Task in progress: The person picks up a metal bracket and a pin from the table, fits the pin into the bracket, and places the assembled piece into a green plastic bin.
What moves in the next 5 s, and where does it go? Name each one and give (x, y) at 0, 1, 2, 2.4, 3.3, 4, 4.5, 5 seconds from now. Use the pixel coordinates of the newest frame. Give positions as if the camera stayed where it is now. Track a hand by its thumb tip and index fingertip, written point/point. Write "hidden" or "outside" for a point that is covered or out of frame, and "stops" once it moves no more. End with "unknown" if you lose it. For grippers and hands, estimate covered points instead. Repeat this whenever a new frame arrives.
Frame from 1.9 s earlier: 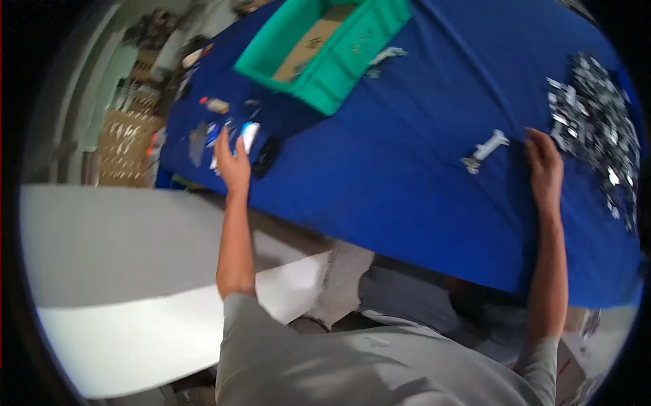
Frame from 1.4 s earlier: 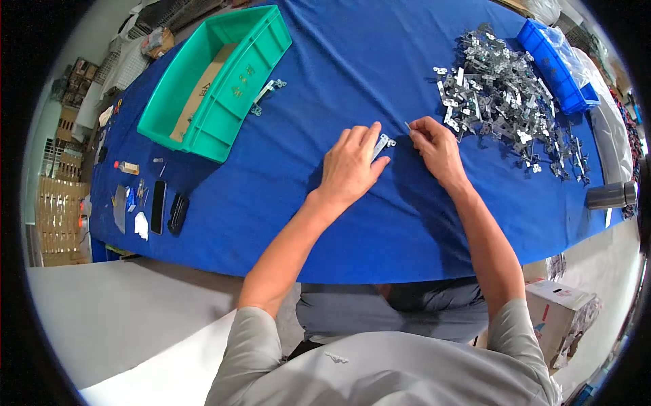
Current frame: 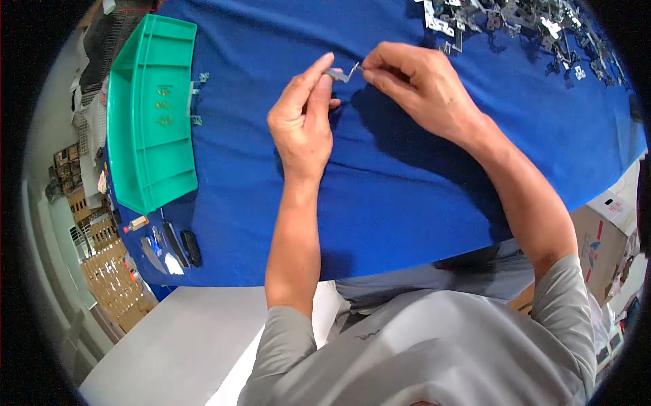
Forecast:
silver metal bracket: (337, 75) (338, 71) (374, 78) (346, 66) (373, 78) (350, 69) (353, 70) (357, 71)
small metal pin: (360, 67) (364, 48) (366, 56) (367, 59) hidden (360, 71) (365, 69) (369, 69)
left hand: (326, 76)/(328, 55) (322, 78)/(332, 68) (348, 88)/(344, 70) (319, 79)/(327, 67) (342, 84)/(342, 70) (318, 78)/(328, 65) (323, 80)/(331, 64) (326, 80)/(330, 64)
right hand: (372, 75)/(373, 70) (370, 60)/(366, 58) (369, 65)/(358, 65) (370, 62)/(370, 66) (369, 66)/(359, 66) (366, 73)/(368, 76) (368, 72)/(371, 74) (373, 74)/(375, 75)

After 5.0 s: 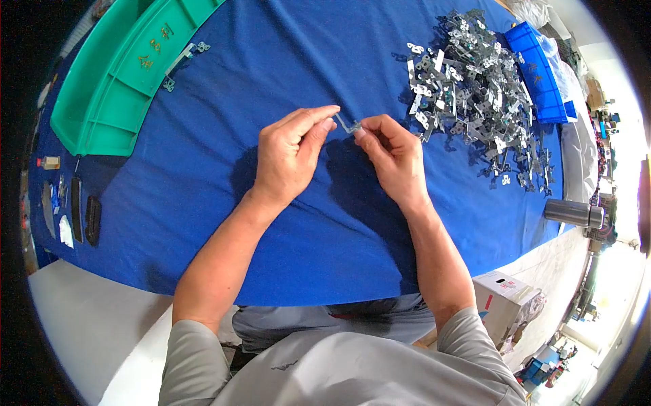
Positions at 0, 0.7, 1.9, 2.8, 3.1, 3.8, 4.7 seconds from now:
silver metal bracket: (343, 123) (354, 137) (360, 146) (338, 119) (343, 121) (334, 117) (348, 124)
small metal pin: (358, 127) (388, 110) (370, 114) (354, 127) (353, 126) (353, 123) hidden
left hand: (329, 119)/(336, 108) (339, 130)/(347, 118) (341, 136)/(353, 127) (323, 119)/(331, 105) (327, 121)/(334, 107) (320, 116)/(327, 105) (334, 128)/(343, 116)
right hand: (360, 132)/(359, 134) (382, 112)/(372, 116) (371, 123)/(364, 126) (357, 134)/(355, 134) (356, 131)/(357, 130) (356, 132)/(351, 136) (357, 135)/(359, 126)

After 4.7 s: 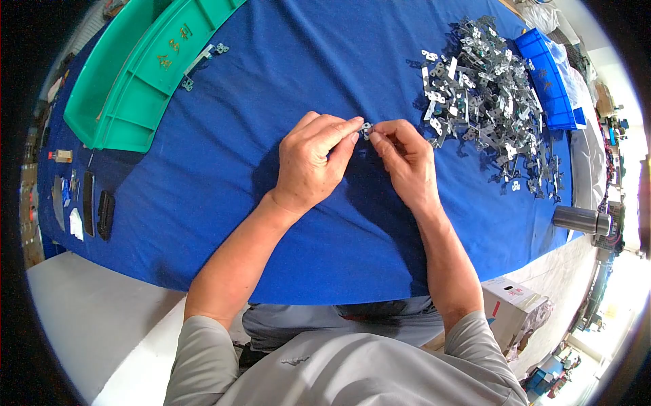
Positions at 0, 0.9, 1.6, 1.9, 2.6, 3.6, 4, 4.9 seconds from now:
silver metal bracket: (365, 129) (361, 125) (351, 120) (354, 123) (366, 135) (361, 127) (368, 138) (362, 126)
left hand: (351, 132)/(361, 120) (345, 125)/(351, 114) (339, 121)/(346, 109) (339, 122)/(346, 111) (350, 132)/(359, 122) (345, 125)/(351, 113) (349, 131)/(357, 120) (344, 124)/(350, 113)
right hand: (373, 139)/(375, 130) (374, 137)/(374, 136) (378, 132)/(370, 136) (371, 137)/(367, 137) (378, 132)/(379, 128) (372, 137)/(371, 130) (384, 129)/(382, 125) (371, 138)/(372, 136)

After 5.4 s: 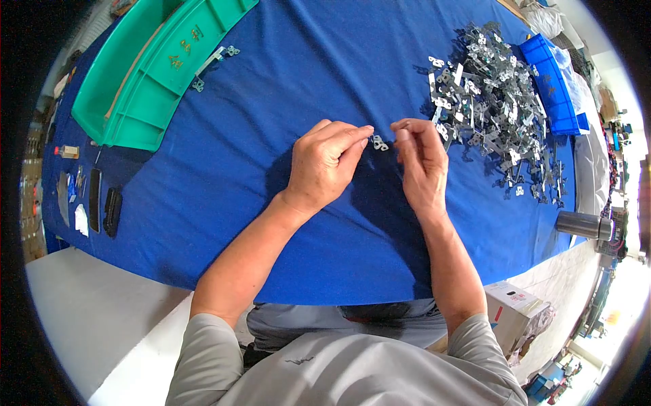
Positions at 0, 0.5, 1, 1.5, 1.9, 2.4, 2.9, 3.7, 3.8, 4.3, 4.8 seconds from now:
silver metal bracket: (377, 142) (359, 128) (364, 124) (365, 123) (361, 119) (368, 128) (381, 146) (366, 126) (371, 132) (380, 147) (364, 124)
small metal pin: hidden (381, 144) (382, 133) (380, 134) (384, 132) (385, 133) (385, 134) (381, 134) (382, 134) (398, 128) (380, 134)
left hand: (360, 137)/(367, 127) (349, 120)/(352, 96) (350, 121)/(360, 111) (359, 123)/(361, 112) (351, 119)/(356, 107) (365, 130)/(364, 115) (372, 152)/(377, 131) (360, 127)/(359, 114) (365, 134)/(365, 118) (375, 149)/(377, 131) (355, 121)/(356, 118)
right hand: (393, 137)/(392, 129) (385, 140)/(385, 139) (384, 140)/(382, 140) (382, 142)/(382, 142) (386, 140)/(384, 141) (382, 141)/(382, 141) (388, 136)/(381, 134) (382, 140)/(380, 140) (383, 142)/(379, 141) (393, 133)/(385, 132) (381, 140)/(375, 140)

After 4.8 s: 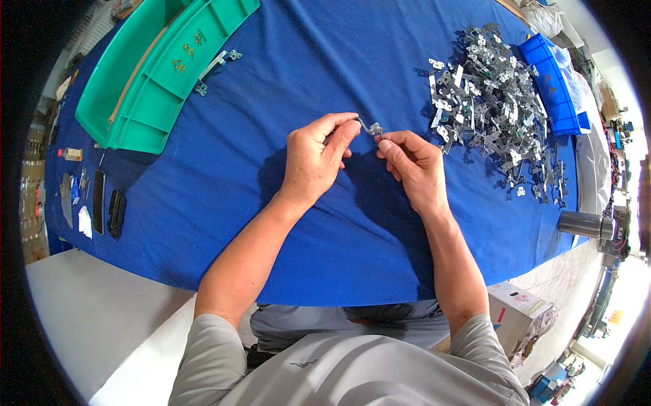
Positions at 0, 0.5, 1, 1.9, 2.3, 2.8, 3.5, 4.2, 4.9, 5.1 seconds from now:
silver metal bracket: (365, 127) (375, 140) (383, 151) (375, 140) (381, 148) (366, 126) (381, 148) (366, 128) (383, 151) (368, 127)
small metal pin: (381, 137) (383, 137) (403, 127) (381, 136) (389, 135) (380, 137) (380, 138) (381, 138) (395, 131) (398, 125)
left hand: (356, 124)/(357, 121) (367, 141)/(368, 122) (376, 152)/(379, 134) (367, 141)/(366, 122) (374, 153)/(375, 135) (355, 123)/(355, 120) (373, 151)/(374, 134) (357, 126)/(356, 119) (375, 149)/(376, 134) (357, 127)/(357, 123)
right hand: (382, 142)/(377, 143) (384, 143)/(379, 143) (399, 131)/(390, 132) (384, 142)/(380, 142) (391, 137)/(384, 137) (382, 143)/(378, 147) (390, 138)/(380, 138) (383, 143)/(379, 147) (394, 136)/(386, 137) (399, 132)/(391, 136)

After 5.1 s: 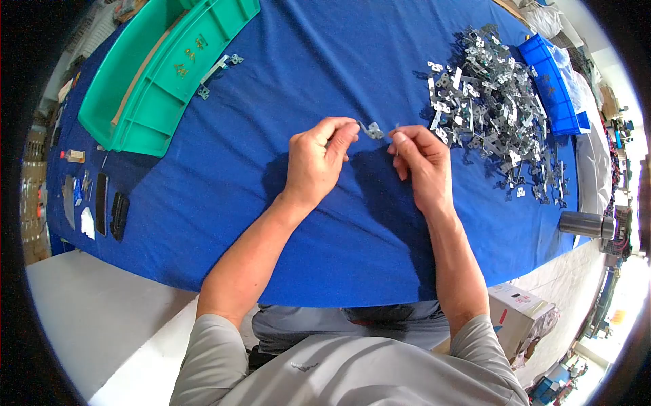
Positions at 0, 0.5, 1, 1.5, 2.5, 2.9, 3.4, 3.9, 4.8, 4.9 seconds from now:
silver metal bracket: (367, 130) (368, 133) (382, 151) (365, 128) (374, 141) (380, 150) (365, 130) (379, 146) (365, 132) (365, 131)
small metal pin: (397, 128) (380, 142) (391, 138) (380, 140) (383, 139) (403, 129) (381, 140) stops
left hand: (356, 130)/(356, 126) (361, 135)/(359, 122) (374, 155)/(375, 138) (354, 126)/(353, 122) (365, 144)/(364, 127) (374, 151)/(374, 137) (357, 129)/(355, 123) (371, 151)/(371, 133) (363, 136)/(357, 124) (364, 141)/(358, 124)
right hand: (397, 134)/(390, 139) (383, 146)/(380, 149) (392, 140)/(382, 139) (381, 145)/(374, 149) (388, 141)/(378, 139) (401, 132)/(392, 134) (382, 146)/(380, 150) (391, 140)/(381, 141) (382, 146)/(380, 148) (382, 148)/(381, 147)

